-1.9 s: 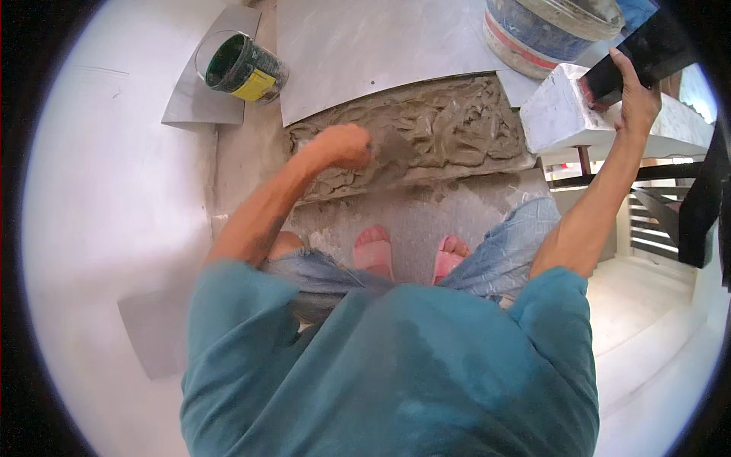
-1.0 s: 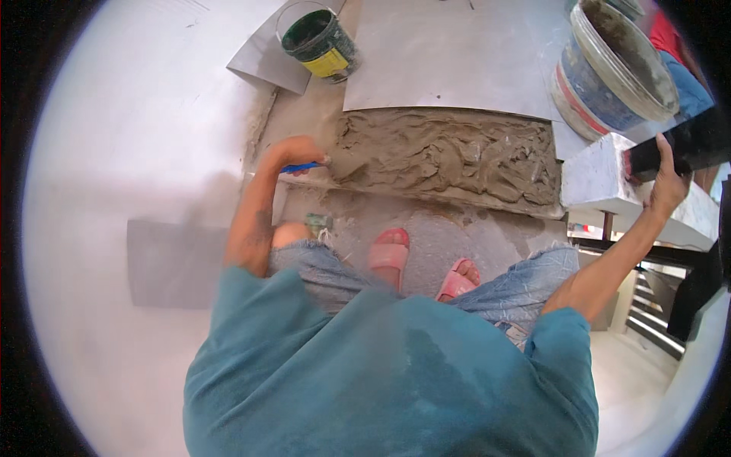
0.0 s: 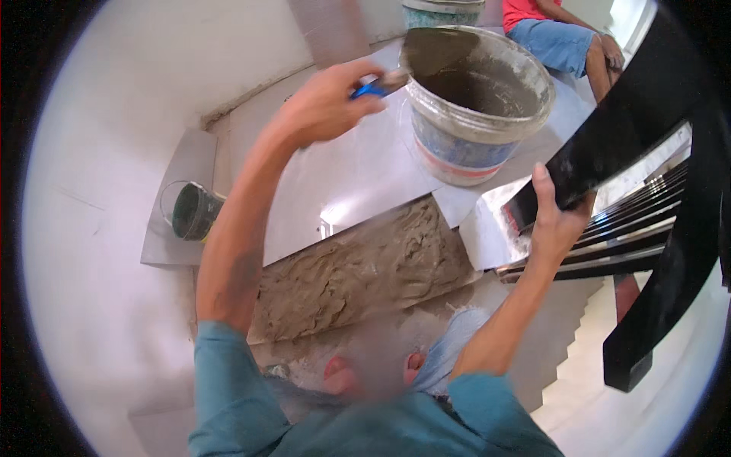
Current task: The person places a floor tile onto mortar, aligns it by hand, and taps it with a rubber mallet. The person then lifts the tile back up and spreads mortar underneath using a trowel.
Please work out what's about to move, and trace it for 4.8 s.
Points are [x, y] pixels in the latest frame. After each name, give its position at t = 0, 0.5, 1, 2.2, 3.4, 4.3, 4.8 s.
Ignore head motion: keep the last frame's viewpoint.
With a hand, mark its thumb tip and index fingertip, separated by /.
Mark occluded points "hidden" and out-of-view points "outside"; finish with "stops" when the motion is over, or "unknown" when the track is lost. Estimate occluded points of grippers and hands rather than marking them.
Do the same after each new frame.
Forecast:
blue-handled trowel: [411, 69] [439, 88] [439, 88] hidden hidden hidden hidden
large grey rectangular floor tile: [166, 432] [166, 432] hidden [189, 433] [153, 366] [196, 289] [200, 284]
left hand: [377, 106]/[380, 81] [448, 25]/[439, 14] [212, 381]/[214, 375] outside [129, 401]/[131, 402] [83, 359]/[67, 362] unknown
right hand: [538, 167]/[570, 161] [540, 175]/[560, 174] [506, 182]/[531, 206] [237, 221]/[242, 205] [265, 360]/[275, 366] [223, 299]/[206, 301] [216, 288]/[199, 267]

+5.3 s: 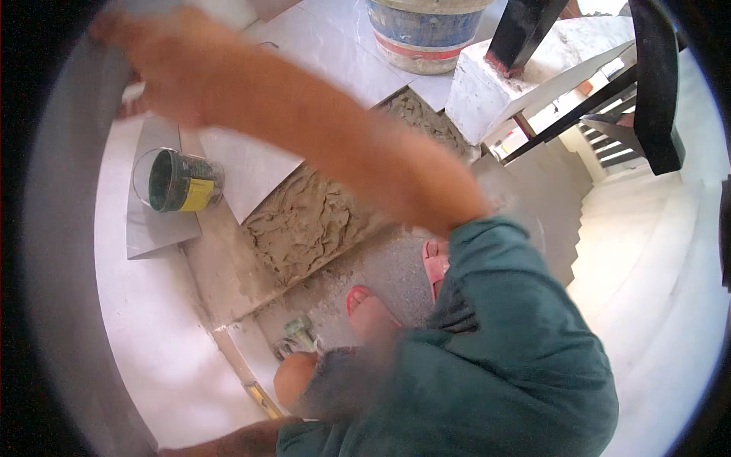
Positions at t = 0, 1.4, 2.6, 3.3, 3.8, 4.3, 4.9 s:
large grey rectangular floor tile: [69, 240] [362, 196] [364, 188] [354, 191] [346, 197] [367, 186] [364, 185]
right hand: [114, 102]/[125, 36] [449, 199]/[449, 208] [449, 185]/[453, 199] [464, 182]/[467, 191] [462, 177]/[462, 189] [460, 178]/[458, 195] [461, 175]/[457, 193]

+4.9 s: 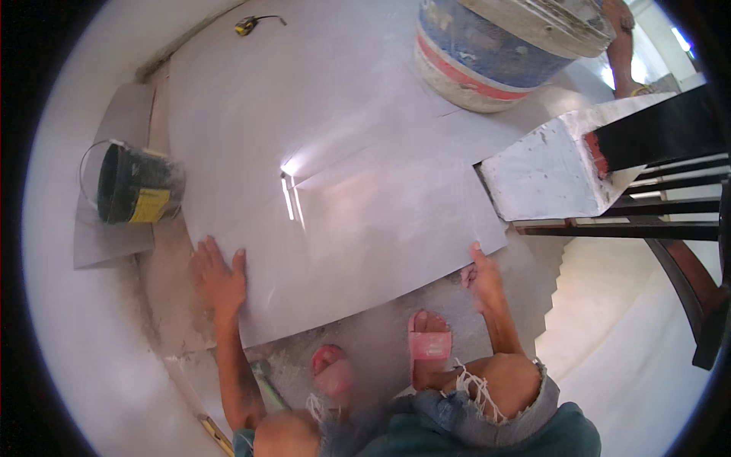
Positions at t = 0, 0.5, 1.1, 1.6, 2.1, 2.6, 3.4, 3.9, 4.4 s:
right hand: [475, 244]/[464, 263] [474, 245]/[466, 261] [466, 248]/[466, 258] [463, 249]/[464, 253] [459, 252]/[459, 256] [459, 248]/[458, 254] [462, 249]/[460, 254] stops

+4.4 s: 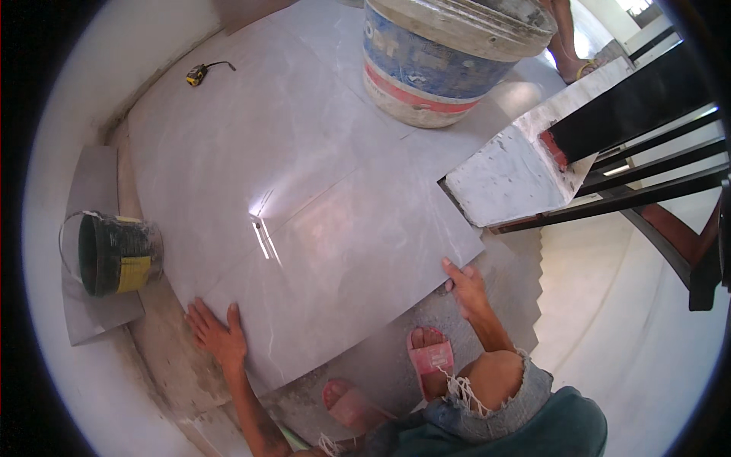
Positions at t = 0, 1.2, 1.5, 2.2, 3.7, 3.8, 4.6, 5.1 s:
large grey rectangular floor tile: [337, 268] [355, 264] [354, 266] [334, 273] [339, 256] [340, 256] [336, 271] [334, 269]
green rubber mallet: hidden hidden hidden hidden [236, 408] [230, 403] [234, 367] [228, 352]
left hand: [231, 306]/[196, 298] [380, 200]/[349, 160] unknown
right hand: [446, 263]/[446, 268] [437, 274]/[435, 279] [436, 278]/[436, 284] [453, 278]/[453, 279] [472, 231]/[464, 230] [475, 231]/[468, 230] [463, 245]/[456, 240] [461, 247]/[454, 245]

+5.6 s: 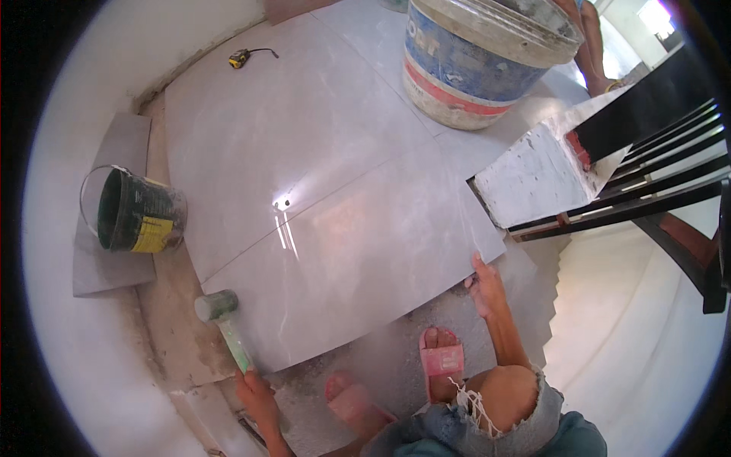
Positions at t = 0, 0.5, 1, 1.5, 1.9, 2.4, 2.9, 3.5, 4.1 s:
large grey rectangular floor tile: [360, 257] [359, 261] [371, 258] [381, 254] [384, 247] [366, 261] [332, 281] [388, 265] [367, 250]
green rubber mallet: [230, 334] [228, 339] [217, 349] [184, 328] [193, 333] [193, 333] [193, 333] [194, 324] [181, 336]
left hand: [249, 369]/[254, 368] [250, 369]/[256, 369] [236, 376]/[246, 380] [190, 349]/[179, 354] [397, 209]/[375, 174] [392, 199]/[372, 169] [226, 321]/[208, 317] [204, 331]/[195, 331] [201, 363]/[202, 367]
right hand: [476, 254]/[466, 256] [470, 256]/[463, 260] [463, 262]/[458, 262] [499, 258]/[493, 257] [502, 248]/[493, 253] [494, 243]/[495, 251] [505, 219]/[503, 225] [521, 215]/[515, 218] [516, 207]/[510, 210]

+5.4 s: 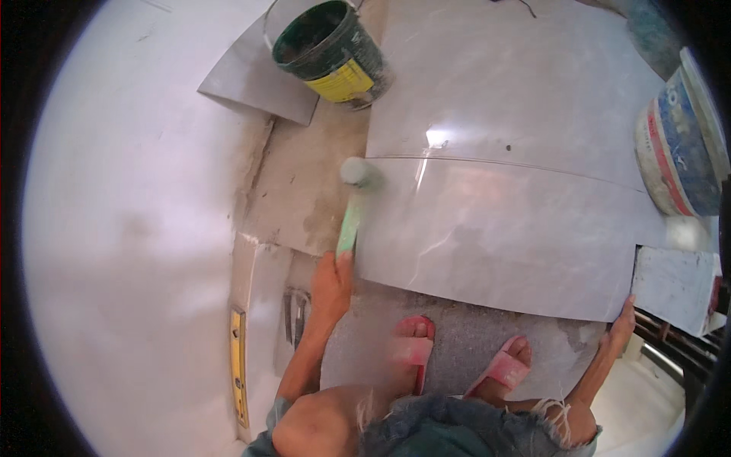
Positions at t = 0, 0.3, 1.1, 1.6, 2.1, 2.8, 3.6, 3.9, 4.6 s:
large grey rectangular floor tile: [500, 236] [503, 238] [520, 234] [528, 238] [530, 234] [502, 236] [513, 215] [510, 214] [511, 229]
green rubber mallet: [351, 215] [350, 208] [301, 203] stops
left hand: [347, 253]/[340, 264] [343, 246]/[337, 257] [422, 179]/[413, 148] unknown
right hand: [631, 294]/[623, 290] [632, 298]/[626, 294] [612, 291]/[603, 294] [614, 295]/[606, 299] [615, 298]/[607, 300] [629, 296]/[622, 291] [646, 288]/[637, 282] [640, 286]/[632, 282] [624, 284]/[612, 294]

